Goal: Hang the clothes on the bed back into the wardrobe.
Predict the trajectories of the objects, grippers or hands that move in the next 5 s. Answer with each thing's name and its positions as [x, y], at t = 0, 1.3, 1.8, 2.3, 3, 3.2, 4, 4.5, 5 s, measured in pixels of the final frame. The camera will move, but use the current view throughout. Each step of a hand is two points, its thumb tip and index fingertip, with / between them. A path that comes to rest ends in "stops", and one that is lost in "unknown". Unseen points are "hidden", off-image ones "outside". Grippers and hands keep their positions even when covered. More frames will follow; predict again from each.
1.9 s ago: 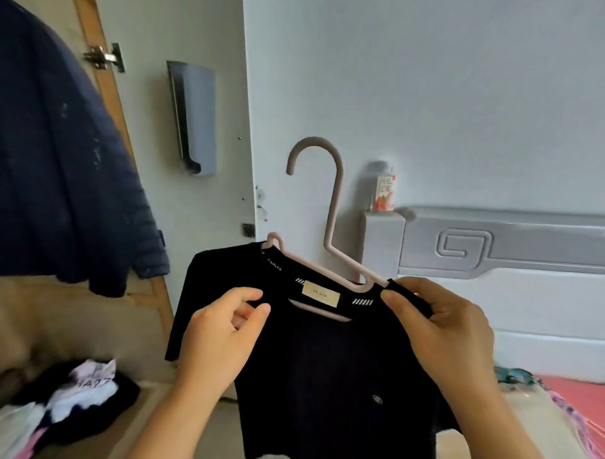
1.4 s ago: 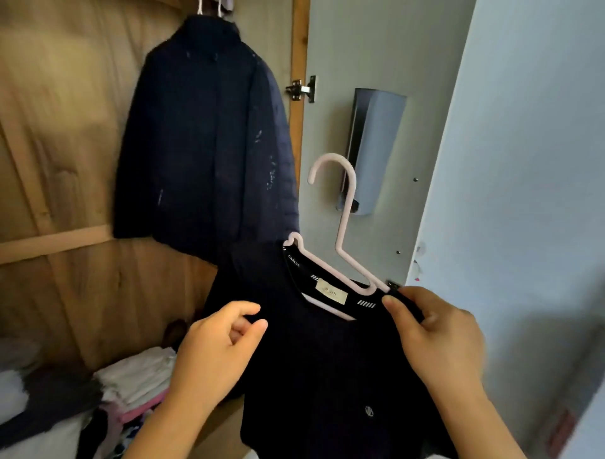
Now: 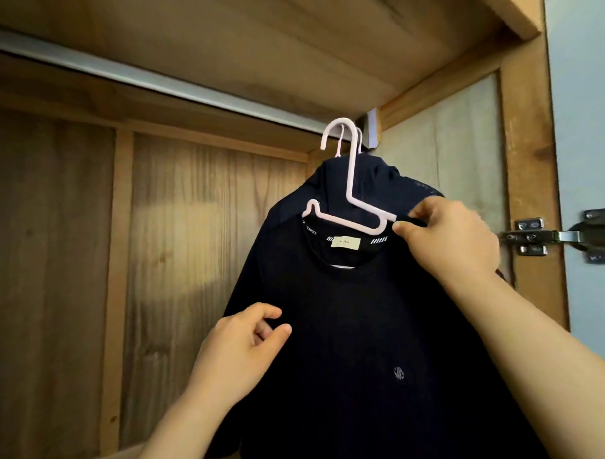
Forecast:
black T-shirt on pale pink hanger: [345, 379] [286, 288] [288, 312] [288, 312] hidden hidden hidden hidden hidden
left hand: [290, 325]/[288, 313] [259, 270]/[255, 265] [287, 279]/[284, 271] [404, 387]/[403, 361] unknown
right hand: [398, 218]/[407, 216] [325, 177]/[328, 178] [318, 209]/[336, 177] [431, 389]/[448, 353] unknown

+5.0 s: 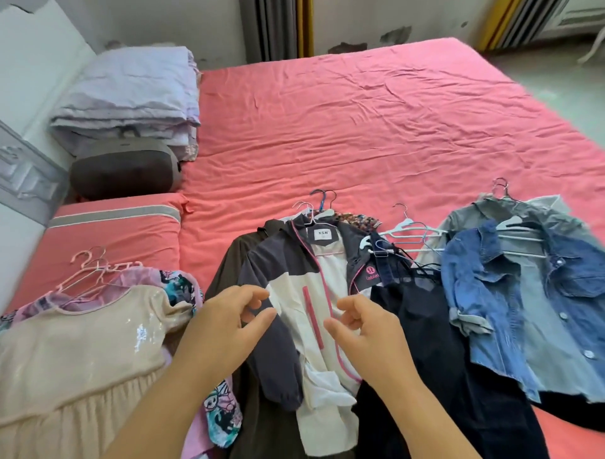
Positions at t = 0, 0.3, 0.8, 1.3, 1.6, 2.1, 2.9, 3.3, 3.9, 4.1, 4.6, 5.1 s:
gray and white jacket with pink trim on hanger: [317, 317] [317, 317] [317, 317] [317, 317] [317, 317] [318, 294] [325, 290] [317, 285] [313, 281] [331, 263] [511, 277] [534, 324]
left hand: [273, 310]/[273, 296] [301, 310]/[302, 297] [323, 289]/[323, 283] [303, 250]/[299, 243] [298, 240]/[292, 230] [299, 238]/[288, 222] [296, 216]/[296, 207] [291, 200]/[287, 200] [259, 132]/[249, 122] [271, 69]/[261, 58] unknown
right hand: [327, 315]/[334, 303] [350, 330]/[355, 322] [366, 297]/[372, 289] [341, 249]/[345, 245] [331, 235]/[336, 226] [327, 234]/[333, 223] [343, 216]/[338, 209] [348, 200]/[344, 187] [389, 137]/[379, 121] [474, 79]/[467, 47] unknown

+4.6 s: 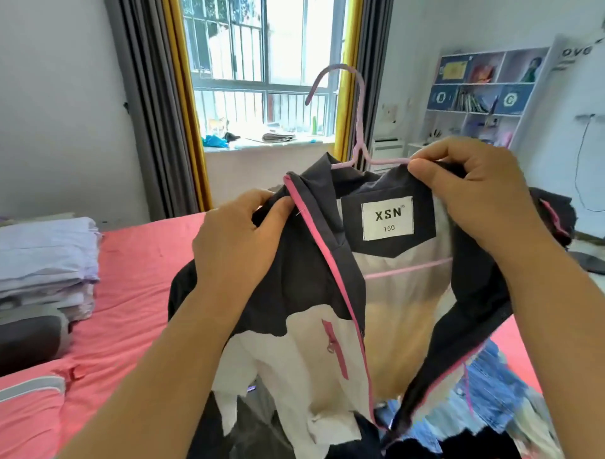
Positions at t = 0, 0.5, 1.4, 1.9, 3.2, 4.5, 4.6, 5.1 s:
gray and white jacket with pink trim on hanger: [354, 336] [410, 380] [372, 416] [372, 416] [372, 416] hidden hidden hidden
brown Patagonia jacket on pink hanger: [260, 426] [260, 426] [260, 426] [260, 426] [209, 377] [210, 316] [201, 319] outside
left hand: [293, 190]/[287, 190] [384, 243]/[377, 252] [366, 293]/[359, 290] [314, 335]/[309, 332] [190, 374]/[170, 364] [117, 229]/[66, 214] [89, 216]/[23, 203] unknown
right hand: [411, 160]/[407, 159] [451, 234]/[451, 234] [404, 293]/[405, 287] [341, 327]/[340, 322] [242, 360]/[245, 348] [241, 229]/[249, 226] [240, 211]/[243, 211] [68, 192]/[120, 193]

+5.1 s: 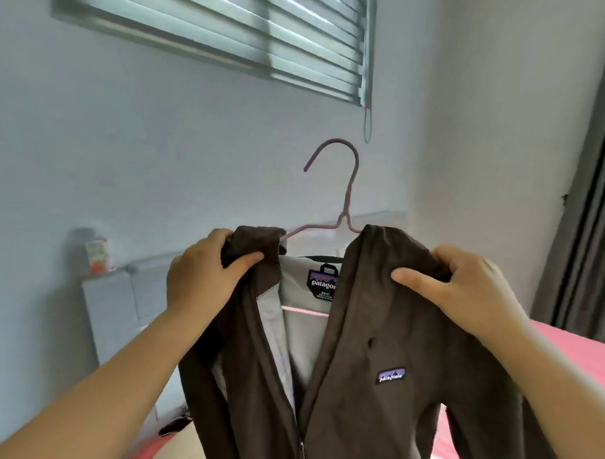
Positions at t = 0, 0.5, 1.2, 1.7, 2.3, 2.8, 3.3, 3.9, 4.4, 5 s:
brown Patagonia jacket on pink hanger: [331, 379] [71, 377] outside outside hidden hidden hidden hidden hidden hidden
left hand: [259, 248]/[236, 235] outside outside unknown
right hand: [395, 271]/[427, 280] [149, 253]/[150, 250] outside outside unknown

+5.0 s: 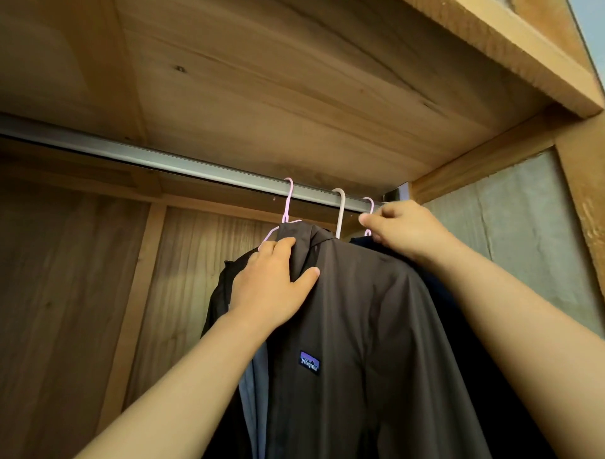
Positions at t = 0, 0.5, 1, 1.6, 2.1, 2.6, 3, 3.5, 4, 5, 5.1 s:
brown Patagonia jacket on pink hanger: [326, 364] [311, 365] [326, 367] [334, 446] [334, 446] [334, 446] hidden hidden hidden hidden hidden
left hand: [317, 260]/[293, 227] [310, 267]/[286, 234] [310, 283]/[290, 250] [327, 362]/[318, 349] outside unknown
right hand: [358, 213]/[369, 233] [339, 241]/[350, 246] [367, 252]/[381, 257] [370, 338]/[380, 309] outside unknown

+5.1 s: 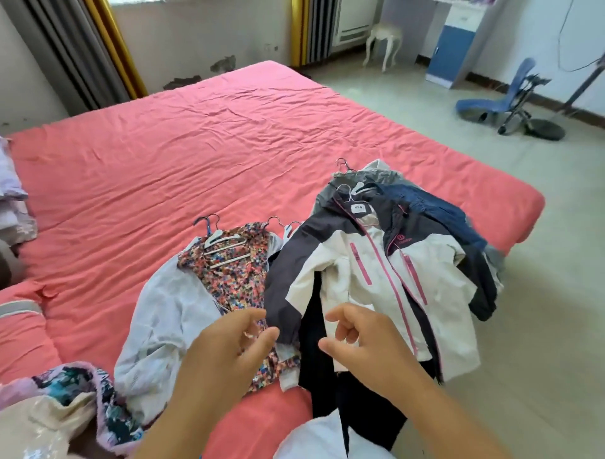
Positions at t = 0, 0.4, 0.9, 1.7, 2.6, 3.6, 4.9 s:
gray and white jacket with pink trim on hanger: [388, 279] [388, 279] [388, 279] [366, 266] [371, 253] [298, 303] [259, 286]
left hand: [275, 330]/[271, 315] [341, 274]/[335, 262] [389, 209]/[382, 206] [346, 206]/[331, 190] [351, 193]/[340, 200] [225, 254]/[220, 264] [240, 251]/[236, 251]
right hand: [319, 335]/[320, 313] [391, 279]/[394, 267] [413, 206]/[412, 203] [379, 207]/[377, 194] [382, 195]/[379, 194] [273, 231]/[270, 225] [268, 239]/[266, 237]

